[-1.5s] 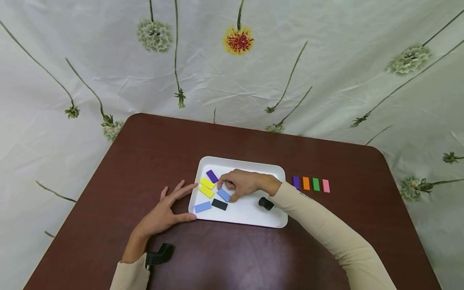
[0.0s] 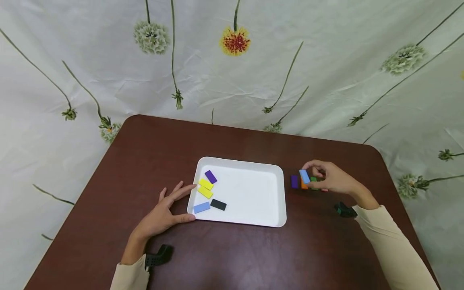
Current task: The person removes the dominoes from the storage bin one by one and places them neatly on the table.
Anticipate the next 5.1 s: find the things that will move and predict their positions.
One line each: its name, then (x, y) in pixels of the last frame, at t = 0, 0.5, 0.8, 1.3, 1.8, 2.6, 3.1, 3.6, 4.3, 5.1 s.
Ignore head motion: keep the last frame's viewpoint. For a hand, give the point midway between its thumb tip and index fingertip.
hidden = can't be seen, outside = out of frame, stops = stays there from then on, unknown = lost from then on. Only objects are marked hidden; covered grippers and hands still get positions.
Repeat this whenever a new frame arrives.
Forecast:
light blue domino: (304, 176) (331, 184) stops
right hand: (294, 178) (321, 185) (323, 186) (325, 187) (325, 186) (324, 186) (316, 180) (292, 173) (242, 182) (210, 199)

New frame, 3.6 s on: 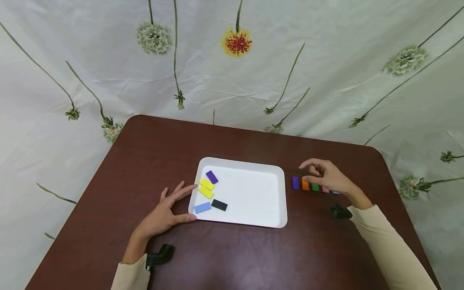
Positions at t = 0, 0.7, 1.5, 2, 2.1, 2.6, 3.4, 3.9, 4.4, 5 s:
black domino: (220, 205) (220, 205) (220, 205) (220, 205) (220, 205) (220, 206) (225, 196) (280, 181) (324, 192) (339, 204)
right hand: (293, 174) (243, 182) (211, 199) (211, 205) (211, 205) (212, 207) (218, 197) (271, 183) (313, 193) (327, 204)

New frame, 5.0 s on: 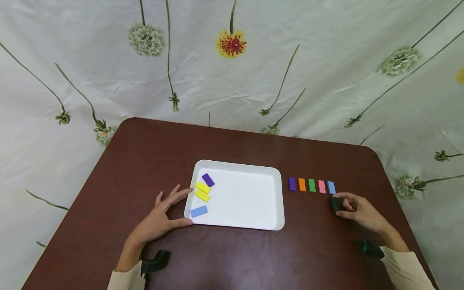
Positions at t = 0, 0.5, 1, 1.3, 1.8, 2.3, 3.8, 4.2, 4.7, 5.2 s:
right hand: (324, 204) (324, 206) (324, 206) (325, 205) (320, 197) (303, 189) (224, 180) (207, 180) (199, 180) (199, 182)

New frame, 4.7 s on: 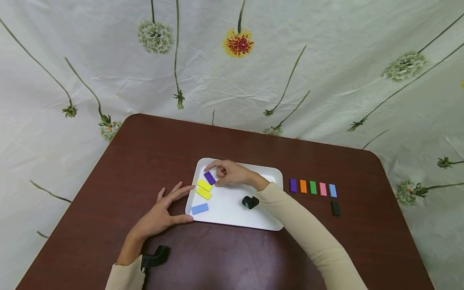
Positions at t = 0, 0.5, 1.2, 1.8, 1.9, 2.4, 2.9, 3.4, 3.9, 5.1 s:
purple domino: (210, 178) (211, 179) (213, 181) (234, 174) (242, 175) (289, 186) (321, 202) (325, 206) (325, 206) hidden
right hand: (202, 178) (202, 180) (204, 182) (225, 177) (232, 177) (279, 187) (309, 203) (314, 206) (314, 205) (243, 182)

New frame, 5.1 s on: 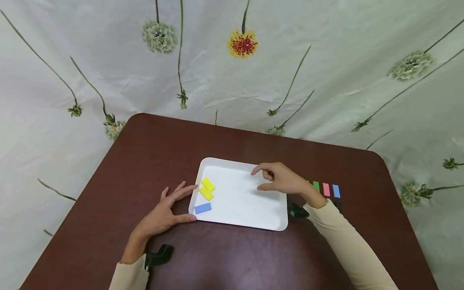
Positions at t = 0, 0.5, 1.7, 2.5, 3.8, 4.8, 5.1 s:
yellow domino: (208, 184) (208, 184) (212, 186) (257, 174) (316, 201) (319, 204) (319, 204)
right hand: (246, 182) (214, 183) (204, 186) (246, 176) (306, 202) stops

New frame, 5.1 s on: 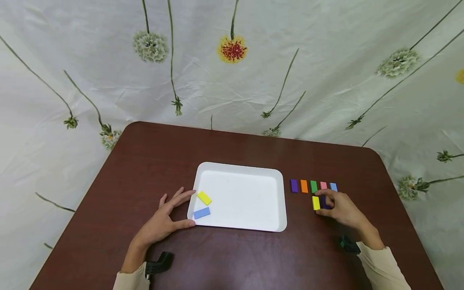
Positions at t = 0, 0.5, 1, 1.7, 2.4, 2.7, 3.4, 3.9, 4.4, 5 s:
yellow domino: (204, 198) (204, 198) (204, 198) (204, 198) (204, 198) (204, 198) (206, 199) (213, 193) (247, 185) (295, 191)
right hand: (306, 203) (295, 197) (269, 187) (229, 186) (201, 194) (197, 197) (199, 200) (206, 194) (240, 187) (285, 192)

